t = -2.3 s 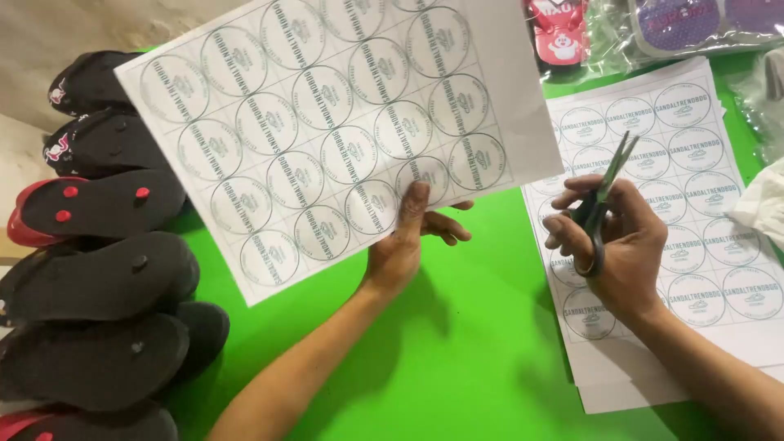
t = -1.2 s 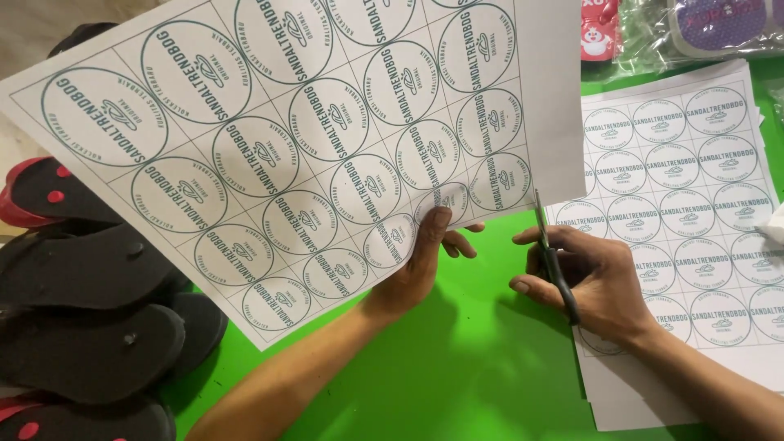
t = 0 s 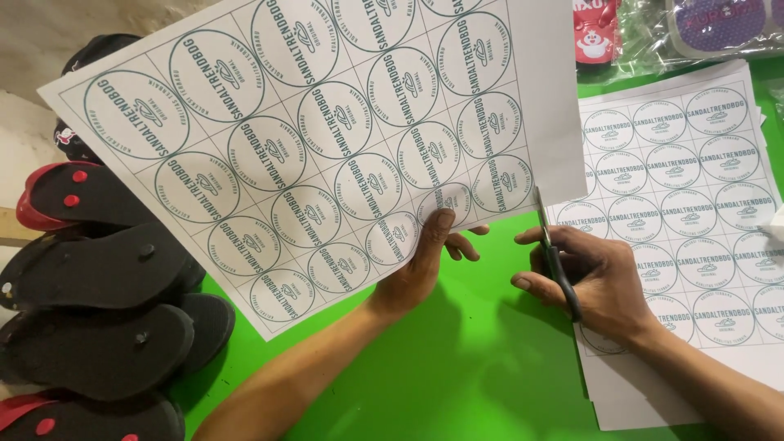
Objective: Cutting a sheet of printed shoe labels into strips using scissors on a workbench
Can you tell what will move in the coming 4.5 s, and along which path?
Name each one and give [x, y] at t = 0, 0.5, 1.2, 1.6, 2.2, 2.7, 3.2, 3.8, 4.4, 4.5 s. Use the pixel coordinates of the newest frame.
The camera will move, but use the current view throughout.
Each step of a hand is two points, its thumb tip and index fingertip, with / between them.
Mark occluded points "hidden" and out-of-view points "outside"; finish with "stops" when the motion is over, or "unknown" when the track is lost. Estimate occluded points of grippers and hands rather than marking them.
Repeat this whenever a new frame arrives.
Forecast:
printed label sheet: [341, 141] [343, 139] [344, 145] [342, 142] [342, 145] [338, 142] [344, 146] [348, 146] [360, 150] [361, 154]
black-handled scissors: [551, 255] [550, 252] [549, 248] [549, 248] [548, 244] [545, 240] [548, 237] [549, 230] stops
left hand: [449, 211]/[479, 210] [448, 215]/[473, 213] [449, 218]/[473, 204] [451, 218]/[475, 213] [450, 223]/[471, 200] [447, 222]/[471, 203] [449, 225]/[478, 220] [455, 235]/[477, 240] [453, 230]/[472, 219] [455, 232]/[474, 218]
right hand: [517, 283]/[519, 247] [518, 281]/[517, 245] [516, 279]/[516, 242] [516, 275]/[515, 243] [515, 275]/[515, 236] [513, 271]/[514, 235] [514, 267]/[526, 249] [516, 262]/[523, 229] [513, 258]/[521, 228] [514, 255]/[522, 227]

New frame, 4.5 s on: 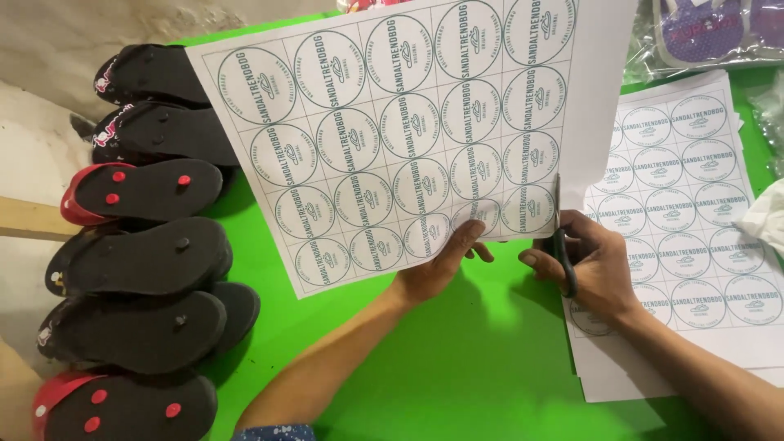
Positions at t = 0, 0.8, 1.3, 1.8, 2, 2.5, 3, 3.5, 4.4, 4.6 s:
printed label sheet: [414, 141] [471, 141] [446, 180] [435, 199] [437, 196] [436, 195] [429, 192] [432, 198] stops
black-handled scissors: [560, 239] [555, 254] [557, 260] [555, 263] [555, 263] [555, 258] [549, 246] [553, 245] stops
left hand: [482, 226]/[497, 219] [454, 208]/[515, 251] [484, 244]/[506, 279] [485, 255]/[500, 274] [483, 254]/[494, 273] [485, 251]/[499, 269] [478, 245]/[496, 268] [482, 254]/[496, 265] stops
right hand: [526, 259]/[538, 237] [520, 268]/[534, 250] [516, 275]/[526, 248] [516, 280]/[525, 250] [515, 280]/[525, 250] [515, 273]/[523, 242] [511, 261]/[519, 231] [514, 263]/[522, 231] stops

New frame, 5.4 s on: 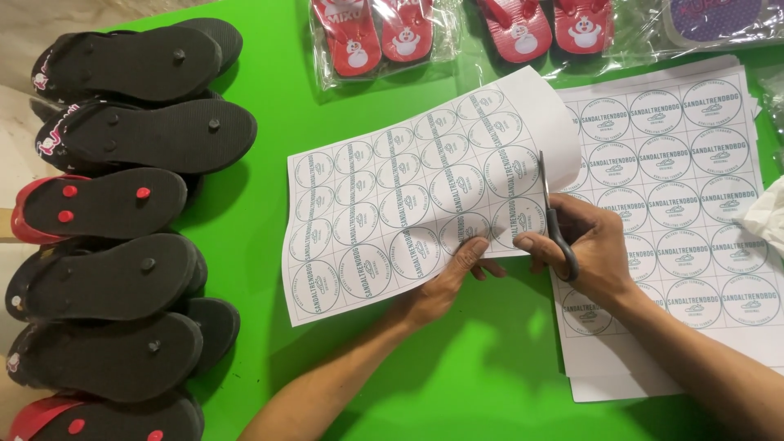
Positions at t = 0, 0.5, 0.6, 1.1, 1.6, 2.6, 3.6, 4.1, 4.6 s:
printed label sheet: [420, 198] [423, 199] [423, 199] [418, 175] [413, 180] [412, 161] [416, 164] [420, 165] [424, 165]
black-handled scissors: [551, 218] [553, 215] [553, 215] [555, 213] [535, 219] [549, 210] [553, 210] stops
left hand: [485, 243]/[502, 240] [484, 244]/[504, 242] [484, 250]/[507, 243] [339, 196]/[362, 191] [312, 167]/[312, 172] [272, 170]/[264, 144] [275, 169]/[268, 144] [277, 161]/[283, 147] [283, 168]/[281, 145]
right hand: [517, 241]/[521, 208] [516, 237]/[521, 205] [518, 235]/[522, 206] [514, 236]/[522, 208] [503, 242]/[515, 221] [514, 234]/[530, 224] [520, 234]/[533, 224] [518, 231]/[537, 211] [522, 229]/[545, 226]

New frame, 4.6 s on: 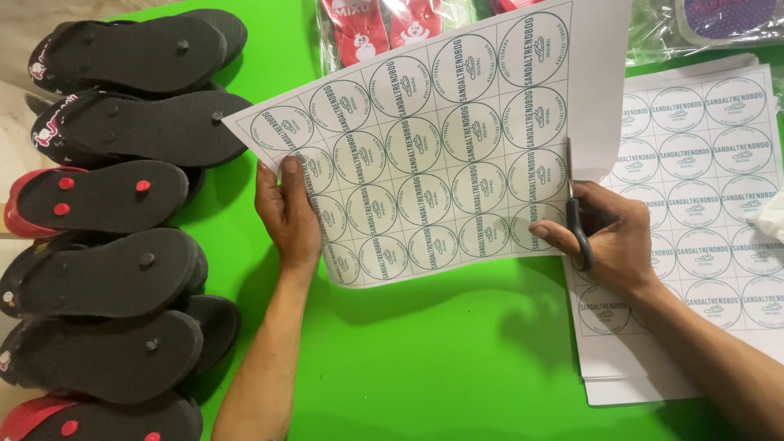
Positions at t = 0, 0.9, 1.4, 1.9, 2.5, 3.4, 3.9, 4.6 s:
printed label sheet: [435, 162] [435, 164] [434, 163] [437, 167] [439, 172] [442, 176] [444, 177] [446, 184]
left hand: [290, 162]/[288, 139] [292, 162]/[289, 137] [294, 162]/[291, 138] [300, 162]/[294, 136] [297, 155]/[303, 146] [302, 154]/[309, 146] [306, 158]/[313, 151] [312, 157]/[318, 145]
right hand: [535, 228]/[559, 226] [533, 228]/[548, 206] [533, 225]/[552, 218] [532, 224]/[548, 209] [532, 222]/[553, 206] [534, 219]/[554, 201] [539, 217]/[560, 200] [539, 219]/[562, 198]

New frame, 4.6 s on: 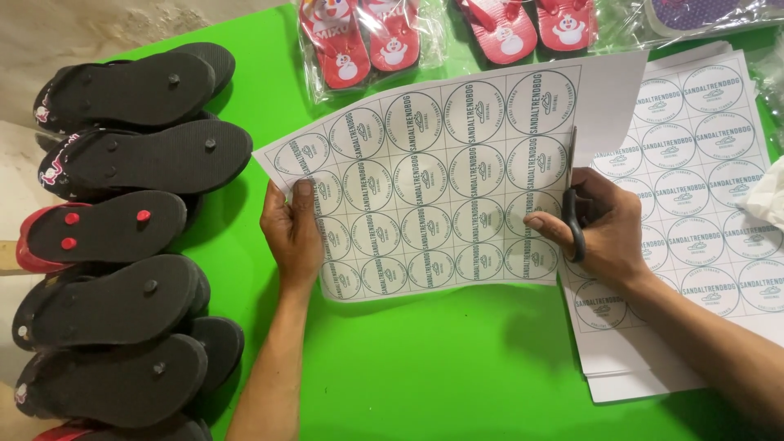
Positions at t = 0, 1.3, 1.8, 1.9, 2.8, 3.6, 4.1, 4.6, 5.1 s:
printed label sheet: [435, 192] [434, 196] [435, 195] [435, 198] [434, 201] [435, 205] stops
left hand: [302, 176]/[308, 164] [303, 175]/[313, 170] [306, 184]/[309, 168] [308, 185]/[312, 174] [309, 185]/[314, 171] [313, 186]/[317, 170] [314, 187]/[321, 178] stops
right hand: [530, 220]/[551, 197] [536, 215]/[552, 192] [533, 213]/[551, 201] [533, 214]/[551, 197] [534, 213]/[553, 199] [538, 210]/[560, 200] stops

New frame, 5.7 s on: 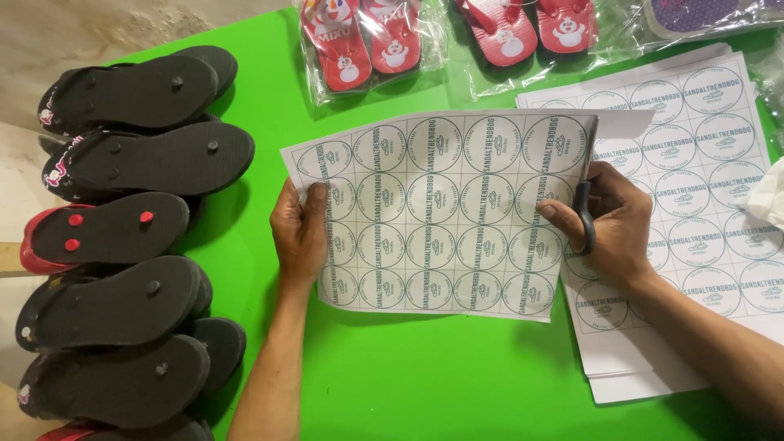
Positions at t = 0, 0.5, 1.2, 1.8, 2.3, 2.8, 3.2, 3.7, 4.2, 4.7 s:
printed label sheet: [439, 213] [437, 214] [436, 221] [433, 228] [434, 304] [437, 209] [460, 144] [321, 125] [327, 129] [329, 130]
black-handled scissors: [582, 189] [582, 187] [586, 186] [593, 177] [530, 231] [585, 186] [611, 179] [527, 243] stops
left hand: [320, 190]/[329, 187] [318, 190]/[327, 189] [321, 192]/[329, 192] [319, 192]/[327, 187] [367, 228]/[376, 218] [231, 214]/[321, 172] [374, 211]/[394, 198] [267, 191]/[285, 195] [270, 191]/[291, 198] [279, 198]/[293, 189]
right hand: [541, 205]/[564, 197] [540, 205]/[561, 198] [545, 202]/[568, 195] [551, 191]/[578, 179] [509, 263]/[501, 227] [538, 206]/[559, 183] [557, 188]/[586, 174] [494, 270]/[499, 228] stops

